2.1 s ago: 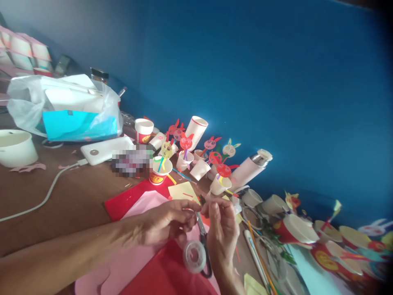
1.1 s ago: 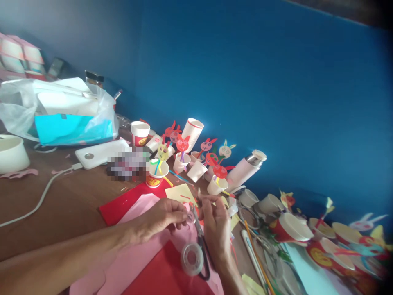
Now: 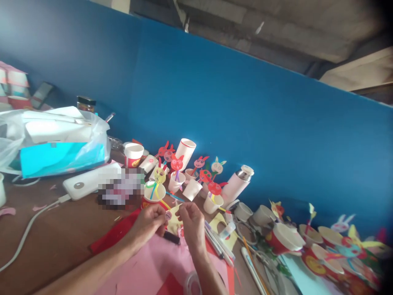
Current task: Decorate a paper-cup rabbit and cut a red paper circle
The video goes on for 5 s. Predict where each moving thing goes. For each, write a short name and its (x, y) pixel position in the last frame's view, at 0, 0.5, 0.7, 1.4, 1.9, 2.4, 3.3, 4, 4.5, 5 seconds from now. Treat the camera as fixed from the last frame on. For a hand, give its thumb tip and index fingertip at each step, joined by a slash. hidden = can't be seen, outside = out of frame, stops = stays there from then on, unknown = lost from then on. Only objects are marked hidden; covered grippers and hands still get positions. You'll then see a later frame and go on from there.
left hand: (174, 213)/(165, 220) (173, 215)/(165, 222) (173, 216)/(166, 222) (177, 217)/(171, 222) (176, 217)/(170, 221) (175, 216)/(170, 220) (174, 218)/(171, 220) (176, 217)/(171, 220) (170, 210)/(169, 212) (171, 208)/(173, 209)
right hand: (182, 206)/(179, 211) (182, 209)/(178, 212) (181, 210)/(177, 213) (184, 208)/(182, 215) (179, 214)/(178, 221) (185, 208)/(177, 215) (183, 208)/(179, 214) (179, 214)/(175, 217) (186, 205)/(182, 207) (180, 204)/(178, 205)

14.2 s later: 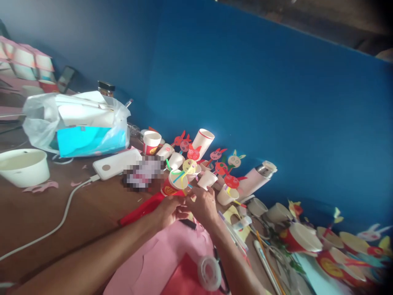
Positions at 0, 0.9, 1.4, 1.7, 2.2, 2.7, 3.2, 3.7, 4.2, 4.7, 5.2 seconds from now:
right hand: (191, 196)/(188, 198) (190, 197)/(186, 197) (190, 198)/(186, 199) (196, 196)/(192, 199) (194, 198)/(194, 201) (191, 198)/(195, 200) (192, 197)/(191, 200) (193, 199)/(192, 202) (193, 199)/(196, 205) stops

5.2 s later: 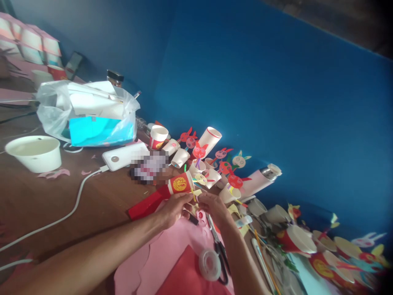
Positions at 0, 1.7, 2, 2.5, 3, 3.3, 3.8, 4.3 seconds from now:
right hand: (199, 197)/(199, 202) (195, 195)/(195, 198) (194, 195)/(194, 199) (191, 195)/(194, 200) (193, 196)/(195, 193) (195, 198)/(197, 193) (201, 194)/(195, 196) (195, 193)/(192, 197)

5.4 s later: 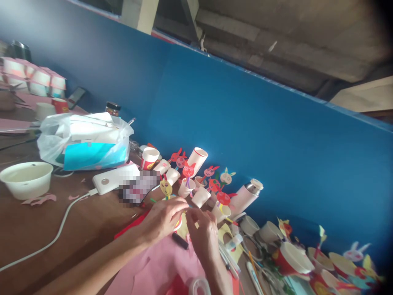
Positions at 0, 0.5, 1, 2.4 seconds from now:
red paper cup with yellow rabbit and straws: (176, 221) (175, 230) (177, 232) (182, 227)
left hand: (185, 208)/(194, 210) (184, 210)/(194, 205) (186, 202)/(186, 195) (185, 198)/(184, 202)
right hand: (190, 213)/(186, 213) (190, 212)/(187, 208) (190, 206)/(184, 205) (212, 219)/(206, 220)

